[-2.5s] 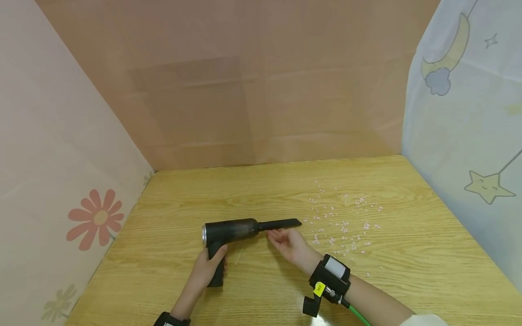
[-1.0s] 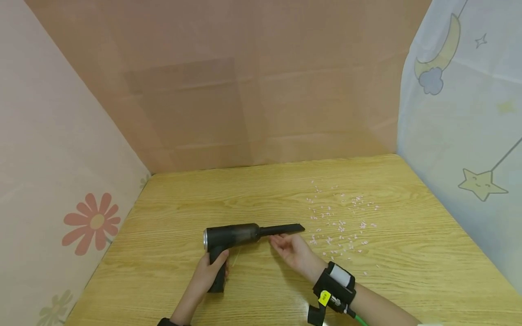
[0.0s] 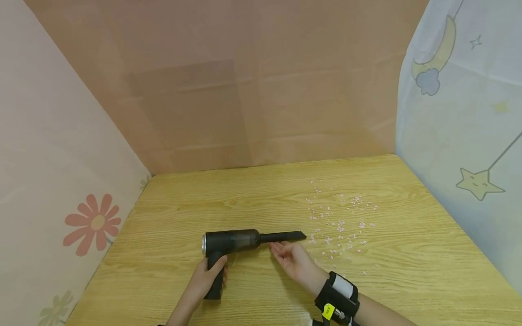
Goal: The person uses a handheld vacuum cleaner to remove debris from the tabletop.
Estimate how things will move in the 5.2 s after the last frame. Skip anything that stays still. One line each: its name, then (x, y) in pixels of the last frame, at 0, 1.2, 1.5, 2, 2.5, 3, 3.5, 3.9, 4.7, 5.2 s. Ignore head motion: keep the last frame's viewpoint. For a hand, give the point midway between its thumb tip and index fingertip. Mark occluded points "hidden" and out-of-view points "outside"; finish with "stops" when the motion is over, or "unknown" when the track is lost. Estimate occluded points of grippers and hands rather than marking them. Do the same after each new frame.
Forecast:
black handheld vacuum cleaner: (239, 240) (240, 244) (238, 246) (239, 248) (238, 252) (237, 256) (237, 261) (237, 265) (244, 265) (249, 264)
left hand: (229, 264) (228, 267) (225, 267) (226, 270) (225, 276) (222, 281) (221, 284) (220, 287) (226, 287) (231, 286)
right hand: (285, 251) (287, 257) (286, 261) (287, 265) (288, 272) (287, 281) (288, 287) (288, 290) (293, 292) (298, 293)

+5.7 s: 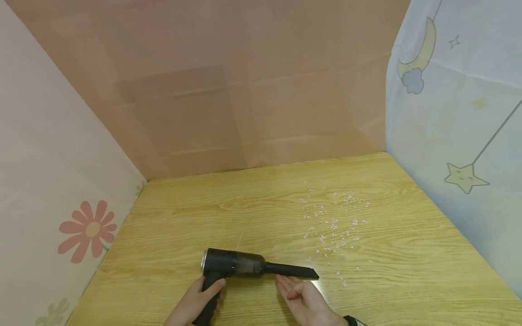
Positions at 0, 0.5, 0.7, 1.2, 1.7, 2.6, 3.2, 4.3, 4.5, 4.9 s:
black handheld vacuum cleaner: (243, 264) (241, 260) (241, 259) (237, 258) (240, 256) (253, 267) (251, 274) (262, 273) stops
left hand: (226, 287) (224, 284) (224, 284) (221, 282) (226, 280) (236, 292) (233, 297) (245, 296) stops
right hand: (293, 289) (292, 284) (291, 283) (288, 279) (291, 277) (303, 292) (302, 303) (313, 301) (313, 295) unknown

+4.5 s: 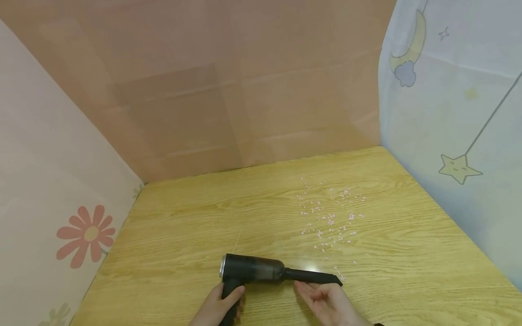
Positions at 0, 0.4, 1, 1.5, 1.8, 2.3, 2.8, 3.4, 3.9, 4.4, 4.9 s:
black handheld vacuum cleaner: (262, 270) (260, 268) (261, 268) (262, 265) (265, 263) (270, 262) (277, 261) (282, 259) (291, 255) (297, 251) (299, 251)
left hand: (246, 293) (245, 292) (247, 292) (249, 290) (253, 287) (258, 285) (264, 285) (271, 284) (281, 281) (288, 276) (289, 275)

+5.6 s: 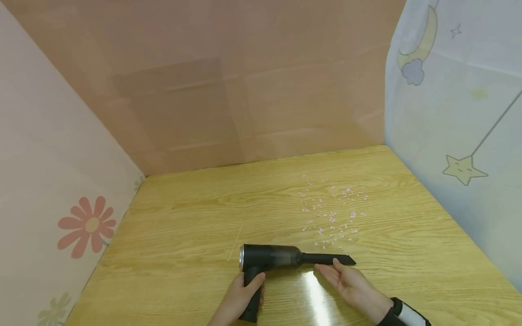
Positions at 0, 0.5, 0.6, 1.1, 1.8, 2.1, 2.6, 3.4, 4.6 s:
black handheld vacuum cleaner: (279, 256) (261, 262) (258, 262) (255, 259) (249, 255) (250, 252) (256, 251) (267, 250) (246, 248)
left hand: (267, 280) (249, 287) (247, 287) (245, 284) (238, 282) (241, 278) (245, 276) (255, 274) (238, 275)
right hand: (338, 266) (318, 272) (316, 271) (313, 262) (304, 257) (304, 253) (309, 251) (320, 254) (298, 246)

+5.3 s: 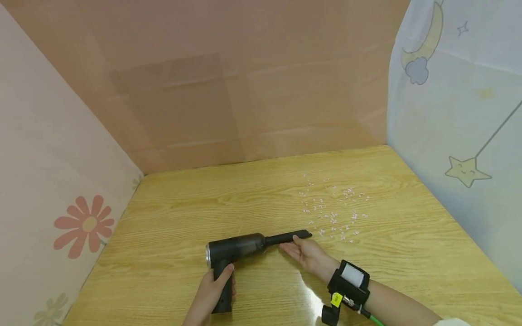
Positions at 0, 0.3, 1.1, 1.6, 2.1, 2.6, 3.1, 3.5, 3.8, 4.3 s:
black handheld vacuum cleaner: (244, 246) (241, 247) (246, 239) (250, 234) (235, 243) (231, 251) (237, 251) (245, 246) (251, 243) (256, 241)
left hand: (235, 274) (233, 275) (239, 266) (242, 258) (226, 269) (218, 276) (224, 276) (235, 272) (241, 268) (247, 266)
right hand: (295, 242) (292, 242) (297, 234) (300, 230) (286, 241) (285, 249) (290, 250) (297, 246) (302, 243) (305, 241)

